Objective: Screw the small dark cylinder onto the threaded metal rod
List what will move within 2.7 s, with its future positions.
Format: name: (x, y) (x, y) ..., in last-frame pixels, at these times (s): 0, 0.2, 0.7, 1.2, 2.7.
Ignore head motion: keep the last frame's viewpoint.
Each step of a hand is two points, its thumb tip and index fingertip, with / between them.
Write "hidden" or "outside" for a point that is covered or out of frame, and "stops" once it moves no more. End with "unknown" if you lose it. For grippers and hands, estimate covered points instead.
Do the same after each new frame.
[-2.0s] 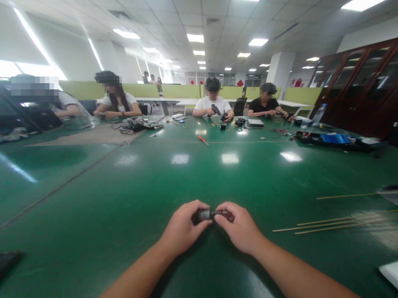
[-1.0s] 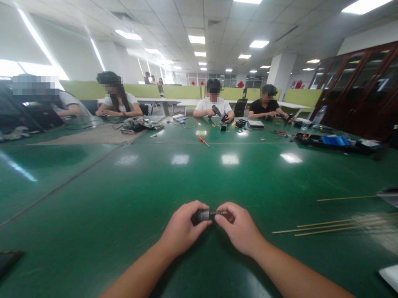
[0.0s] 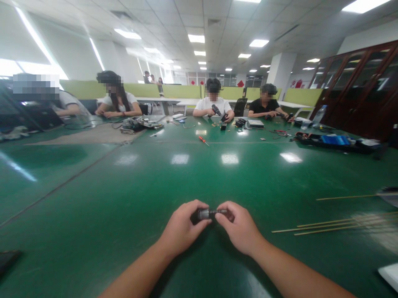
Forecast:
right hand: (218, 216)/(217, 217) (219, 215)/(217, 216) (219, 215)/(218, 216) (220, 212)/(219, 213) (224, 206)/(224, 207)

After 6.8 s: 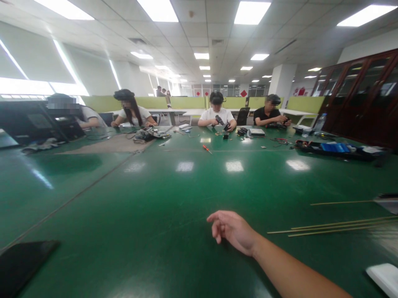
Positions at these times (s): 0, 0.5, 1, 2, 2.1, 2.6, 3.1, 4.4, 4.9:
small dark cylinder with silver band: hidden (188, 216) (204, 213) (209, 217) stops
threaded metal rod: hidden (193, 209) (218, 212) (221, 217) (221, 216) (223, 216) (223, 216) stops
right hand: (218, 215)/(209, 222) (218, 215)/(213, 212) (222, 220)/(219, 202) (221, 223)/(215, 214) (222, 223)/(215, 215) (220, 221)/(217, 217) (218, 220)/(216, 218) (219, 218)/(218, 218) (219, 217)/(218, 217)

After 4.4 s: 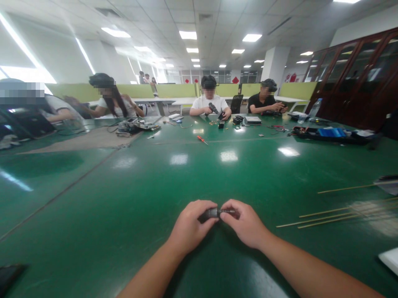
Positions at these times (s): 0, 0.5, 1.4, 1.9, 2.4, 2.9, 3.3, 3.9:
small dark cylinder with silver band: (212, 213) (211, 212) (211, 212) (211, 211) (210, 211) (209, 210) (208, 210) (206, 207)
threaded metal rod: (228, 211) (227, 210) (226, 209) (227, 209) (225, 208) (224, 207) (222, 207) (220, 207)

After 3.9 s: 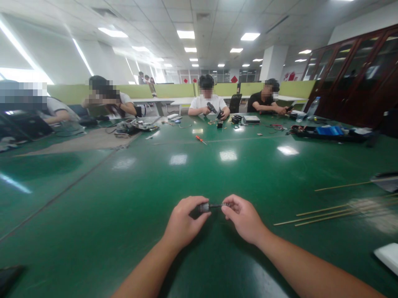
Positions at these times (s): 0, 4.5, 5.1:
small dark cylinder with silver band: (204, 207) (149, 240) (198, 217)
threaded metal rod: (218, 206) hidden (213, 213)
left hand: (207, 213)/(208, 203) (170, 240)/(164, 218) (203, 222)/(202, 210)
right hand: (224, 208)/(223, 209) (218, 211)/(212, 209) (213, 222)/(208, 207)

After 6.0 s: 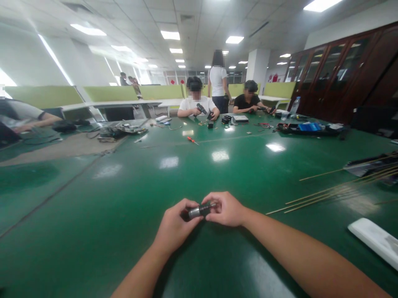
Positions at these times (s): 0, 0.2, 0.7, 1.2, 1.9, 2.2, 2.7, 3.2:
small dark cylinder with silver band: (194, 213) (194, 214) (194, 216) (195, 217) (201, 223) stops
threaded metal rod: (208, 207) (208, 208) (209, 210) (211, 212) (217, 218) stops
left hand: (199, 218)/(197, 212) (199, 218)/(198, 212) (200, 219)/(199, 213) (201, 221)/(200, 215) (206, 227)/(204, 221) stops
right hand: (207, 221)/(203, 208) (207, 220)/(203, 209) (207, 223)/(201, 209) (205, 219)/(204, 217) (209, 225)/(208, 225) stops

